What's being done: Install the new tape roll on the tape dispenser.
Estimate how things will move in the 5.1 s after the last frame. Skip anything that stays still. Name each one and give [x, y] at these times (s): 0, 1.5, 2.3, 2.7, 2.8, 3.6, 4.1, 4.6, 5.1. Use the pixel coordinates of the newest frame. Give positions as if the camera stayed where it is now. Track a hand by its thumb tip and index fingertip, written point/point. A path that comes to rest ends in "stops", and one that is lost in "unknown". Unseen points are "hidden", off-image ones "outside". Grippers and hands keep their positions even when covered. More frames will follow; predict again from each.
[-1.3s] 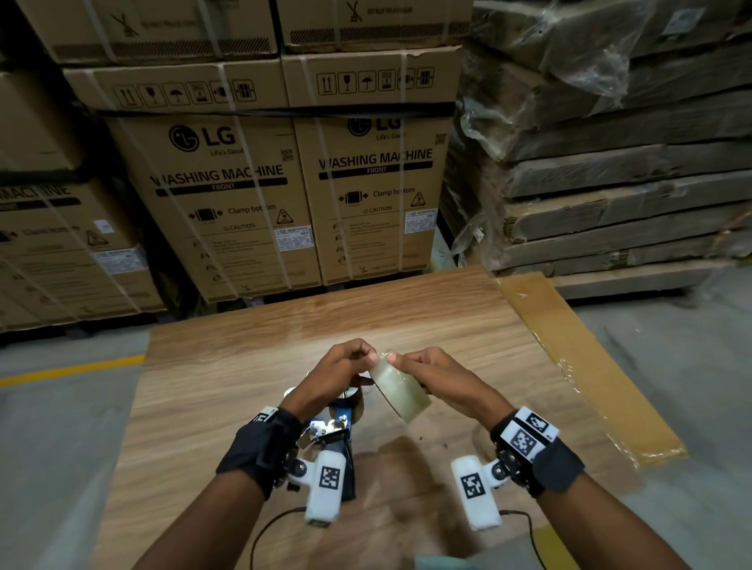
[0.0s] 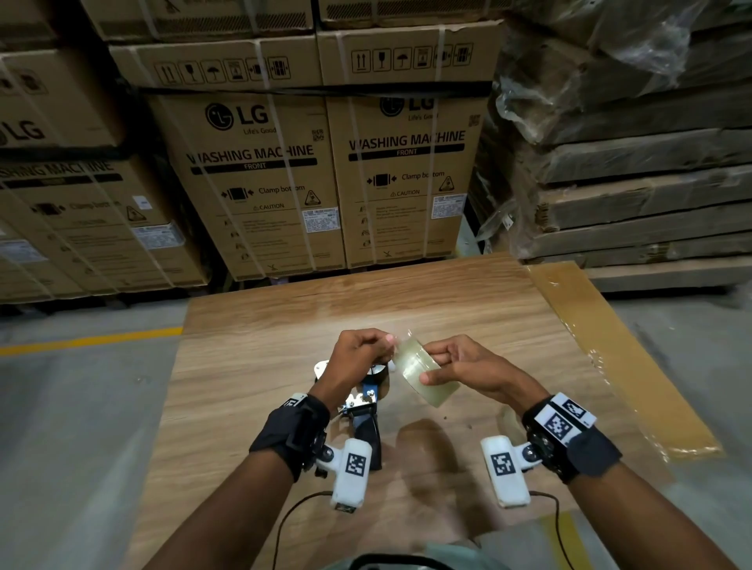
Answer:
clear tape roll: [423, 371] [403, 370] [369, 346] [364, 351] [366, 351] [369, 358] stops
left hand: [391, 338]/[398, 347] [360, 365]/[366, 368] [313, 346]/[326, 340] [338, 344]/[346, 326] [342, 348]/[347, 327] [355, 370]/[346, 338] stops
right hand: [423, 381]/[409, 361] [408, 404]/[409, 338] [374, 375]/[378, 313] [371, 381]/[371, 316] [373, 381]/[373, 319] [378, 372]/[381, 339] [381, 372]/[385, 337] [379, 375]/[384, 347] [379, 375]/[382, 346]

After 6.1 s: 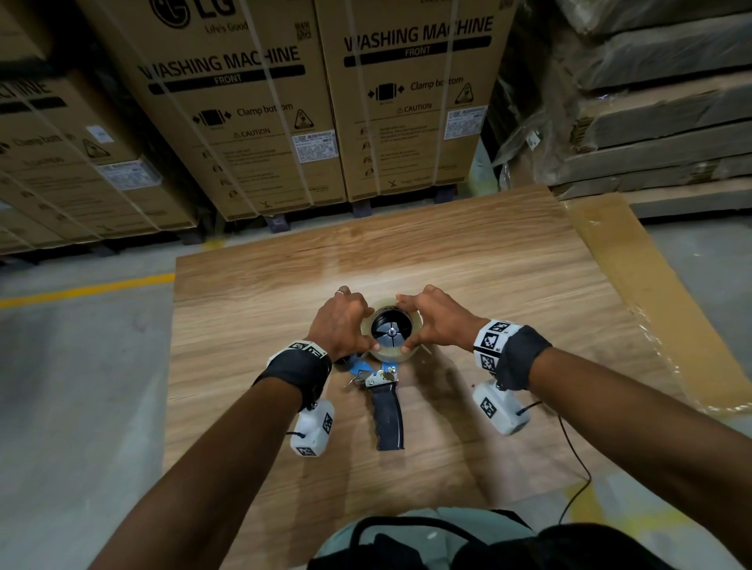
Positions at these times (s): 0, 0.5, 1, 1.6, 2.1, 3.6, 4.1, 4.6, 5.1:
clear tape roll: [391, 331] [392, 331] [391, 331] [392, 332] [393, 335] [375, 340] stops
blue tape dispenser with black handle: [380, 378] [380, 378] [380, 378] [380, 378] [376, 378] [366, 387] stops
left hand: [379, 349]/[366, 318] [377, 350]/[372, 321] [380, 352]/[369, 323] [380, 352]/[372, 321] [360, 364]/[356, 350] [340, 385]/[337, 391] [335, 400]/[331, 405] [322, 400]/[323, 402] [305, 394]/[308, 392]
right hand: [404, 352]/[401, 300] [406, 353]/[400, 305] [406, 355]/[399, 309] [408, 355]/[400, 308] [400, 343]/[417, 312] [360, 410]/[385, 384] [363, 408]/[384, 394] [362, 408]/[383, 394] [363, 408]/[389, 391]

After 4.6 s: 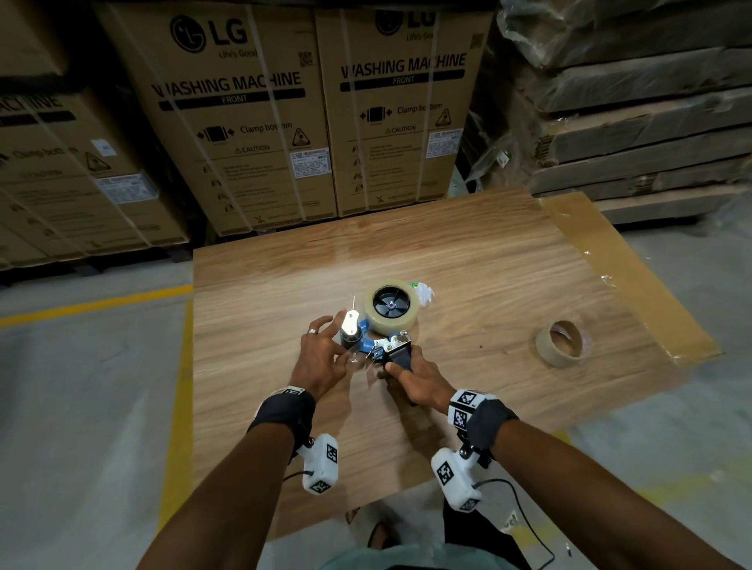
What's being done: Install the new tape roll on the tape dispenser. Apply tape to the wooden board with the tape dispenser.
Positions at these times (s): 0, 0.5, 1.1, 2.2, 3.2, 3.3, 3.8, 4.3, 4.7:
clear tape roll: [391, 307] [391, 306] [391, 304] [391, 306] [403, 307] [404, 306] [404, 305] [406, 302] [408, 300]
blue tape dispenser with black handle: [387, 348] [387, 348] [372, 341] [390, 344] [394, 337] [395, 338] [397, 338] [403, 331] [404, 327]
left hand: [348, 362]/[349, 364] [332, 357]/[334, 356] [335, 353]/[343, 322] [330, 351]/[347, 315] [345, 330]/[346, 338] [345, 330]/[348, 339] [343, 341]/[350, 346] [343, 339]/[350, 345] [343, 332]/[354, 337]
right hand: [387, 364]/[402, 356] [387, 365]/[407, 354] [375, 354]/[375, 337] [388, 371]/[415, 352] [395, 368]/[395, 369] [396, 369]/[396, 367] [405, 365]/[402, 365] [412, 357]/[413, 357] [410, 355]/[411, 354]

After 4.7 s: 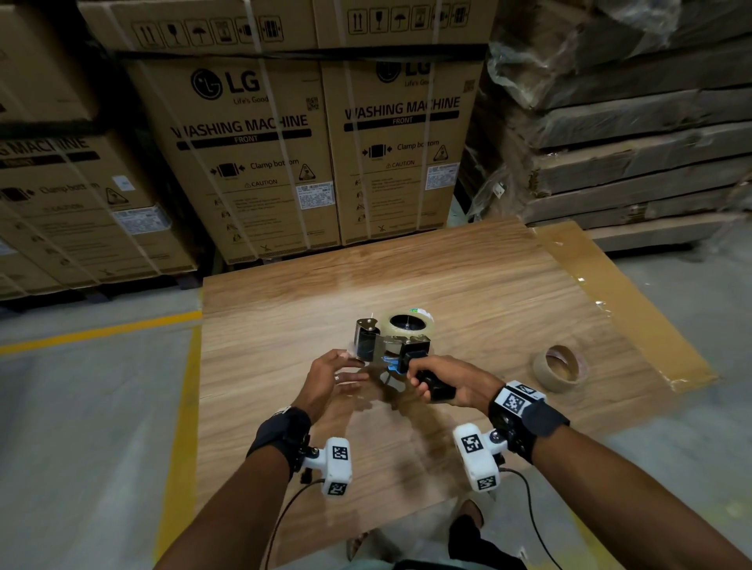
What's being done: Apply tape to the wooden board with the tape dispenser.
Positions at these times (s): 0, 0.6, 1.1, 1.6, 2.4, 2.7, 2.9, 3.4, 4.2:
clear tape roll: [407, 326] [406, 327] [410, 331] [415, 333] [446, 321] [446, 312] [449, 318] [448, 368] [439, 378]
blue tape dispenser with black handle: [403, 351] [400, 353] [405, 356] [411, 355] [429, 355] [432, 358] [437, 363] [446, 413] [444, 425]
left hand: [345, 356]/[355, 362] [347, 346]/[352, 351] [350, 343]/[357, 345] [353, 340]/[363, 343] [345, 360]/[350, 356] [382, 373]/[379, 352] [394, 379]/[390, 350] [405, 413]/[409, 386] [406, 431]/[407, 382]
right hand: [409, 378]/[409, 378] [402, 377]/[398, 376] [411, 381]/[409, 378] [417, 360]/[416, 379] [419, 375]/[424, 382] [424, 378]/[430, 394] [427, 383]/[434, 398] [441, 433]/[453, 445] [440, 449]/[458, 462]

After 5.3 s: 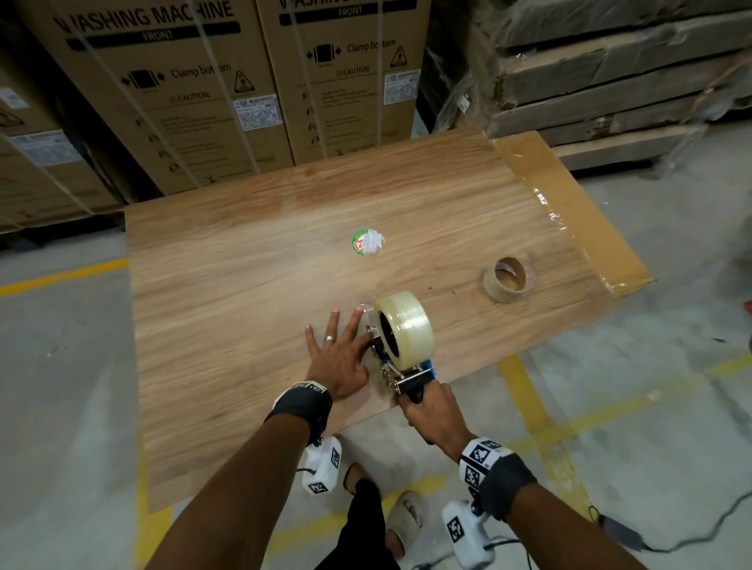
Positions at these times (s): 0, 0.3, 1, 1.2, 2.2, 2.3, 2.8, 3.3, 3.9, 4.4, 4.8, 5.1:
clear tape roll: [402, 329] [402, 332] [433, 388] [430, 381] [435, 390] [432, 387] [430, 390] [426, 386] [422, 382] [419, 405] [424, 396] [438, 373]
blue tape dispenser with black handle: [407, 375] [407, 379] [435, 435] [434, 430] [444, 446] [443, 445] [440, 445] [440, 439] [438, 436] [436, 456] [441, 447] [446, 432]
left hand: [362, 372]/[375, 331] [362, 376]/[371, 332] [385, 415]/[392, 362] [391, 428]/[392, 372] [386, 420]/[393, 362] [386, 421]/[392, 362] [385, 420]/[394, 364] [380, 420]/[393, 365] [367, 418]/[392, 366] [369, 416]/[389, 368] [371, 425]/[389, 367] [384, 421]/[392, 367]
right hand: [401, 396]/[415, 414] [400, 401]/[415, 416] [422, 456]/[432, 466] [427, 457]/[431, 465] [440, 479]/[447, 494] [439, 477]/[450, 490] [437, 477]/[449, 487] [439, 471]/[448, 482] [438, 467]/[448, 481] [428, 483]/[445, 504] [446, 485]/[460, 503] [448, 463]/[461, 475]

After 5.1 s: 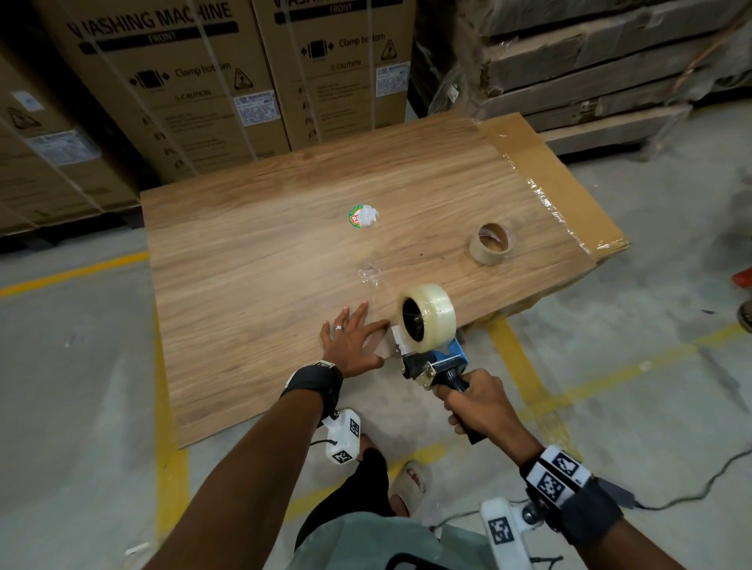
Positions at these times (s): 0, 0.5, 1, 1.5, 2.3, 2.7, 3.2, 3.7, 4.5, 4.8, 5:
clear tape roll: [425, 316] [437, 263] [411, 213] [392, 175] [407, 135] [412, 124] [416, 121] [419, 123] [424, 124] [420, 126] [417, 124]
blue tape dispenser with black handle: [434, 365] [433, 315] [395, 255] [375, 208] [392, 164] [398, 154] [400, 151] [401, 151] [407, 149] [404, 148] [401, 147]
left hand: [381, 366]/[388, 322] [380, 327]/[377, 308] [360, 273]/[364, 239] [333, 223]/[336, 205] [346, 177]/[347, 175] [358, 170]/[361, 166] [353, 179]/[362, 164] [353, 169]/[360, 168] [358, 171]/[359, 169] [354, 162]/[358, 163] [351, 162]/[353, 163]
right hand: [436, 391]/[448, 401] [433, 338]/[439, 348] [389, 270]/[390, 277] [370, 220]/[370, 227] [390, 173]/[390, 185] [394, 161]/[395, 173] [397, 157]/[396, 170] stops

